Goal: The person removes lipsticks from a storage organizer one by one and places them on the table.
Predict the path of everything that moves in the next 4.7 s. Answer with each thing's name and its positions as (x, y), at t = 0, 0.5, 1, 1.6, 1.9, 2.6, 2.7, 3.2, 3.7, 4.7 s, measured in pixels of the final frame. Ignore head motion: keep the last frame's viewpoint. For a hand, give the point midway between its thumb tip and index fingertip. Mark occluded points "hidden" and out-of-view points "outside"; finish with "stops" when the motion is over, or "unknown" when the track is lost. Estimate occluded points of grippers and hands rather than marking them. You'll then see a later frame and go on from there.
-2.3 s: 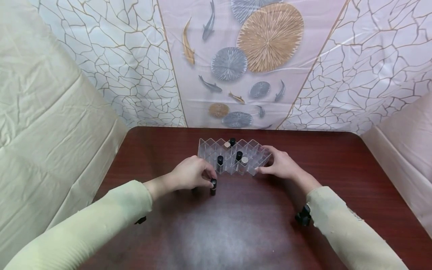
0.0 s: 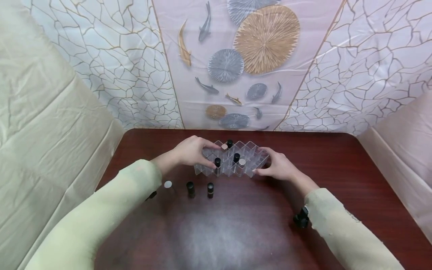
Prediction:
black lipstick: (217, 165) (217, 165) (217, 165) (218, 164) (218, 162) (219, 157) (220, 156) (222, 160) (226, 173) (226, 188)
left hand: (222, 158) (222, 160) (224, 161) (225, 160) (224, 158) (226, 151) (228, 151) (229, 154) (232, 168) (234, 184)

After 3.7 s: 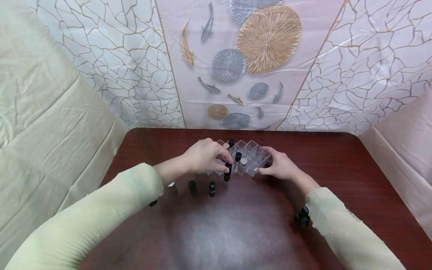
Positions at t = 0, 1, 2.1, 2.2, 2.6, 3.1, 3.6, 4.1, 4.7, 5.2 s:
black lipstick: (227, 172) (228, 187) stops
left hand: (234, 167) (236, 183) (235, 186) (235, 186) (235, 179) (230, 164) (230, 154) (227, 147) (220, 145) (210, 146)

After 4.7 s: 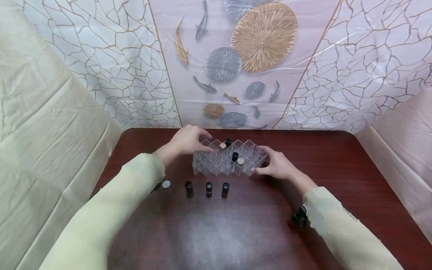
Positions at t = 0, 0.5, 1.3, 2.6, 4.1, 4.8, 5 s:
left hand: (217, 145) (207, 147) (199, 152) stops
right hand: (259, 158) (259, 158) (259, 158) (259, 158) (238, 140) (226, 141) (225, 143)

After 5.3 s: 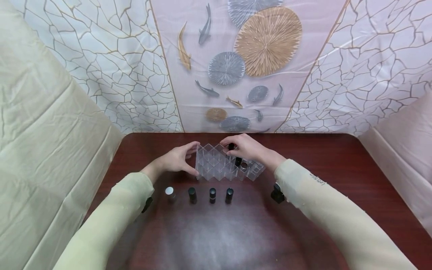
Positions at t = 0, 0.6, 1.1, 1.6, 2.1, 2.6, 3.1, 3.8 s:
rose-gold square lipstick: (225, 151) (225, 152) (226, 148) (227, 143) (231, 148) (243, 161) (248, 174) (245, 191)
right hand: (228, 148) (226, 149) (227, 144) (229, 137) (235, 141) (248, 155) (253, 170) (250, 185)

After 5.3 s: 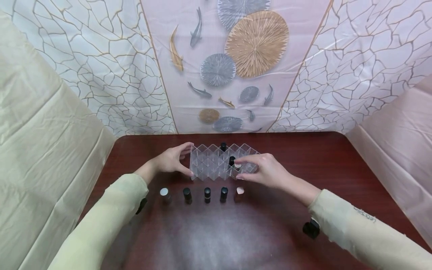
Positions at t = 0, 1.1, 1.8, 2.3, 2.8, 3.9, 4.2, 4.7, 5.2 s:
black lipstick with gold band: (223, 149) (223, 149) (223, 149) (223, 149) (223, 148) (225, 142) (226, 140) (231, 146) (244, 156)
right hand: (241, 169) (229, 143) (226, 141) (225, 144) (226, 145) (228, 135) (229, 133) (236, 138) (250, 149)

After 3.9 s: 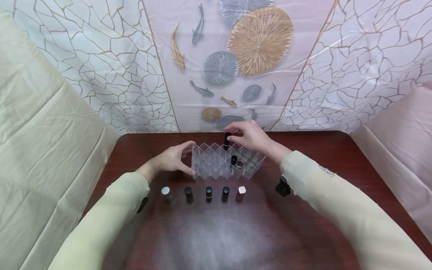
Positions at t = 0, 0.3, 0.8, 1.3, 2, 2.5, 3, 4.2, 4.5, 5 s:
black lipstick with gold band: (227, 141) (228, 139) (234, 145) (247, 156) (259, 175) (257, 186) (256, 192) stops
right hand: (230, 135) (231, 132) (238, 137) (252, 148) (265, 169) (262, 181) (261, 187) (260, 185) (259, 179) (253, 166)

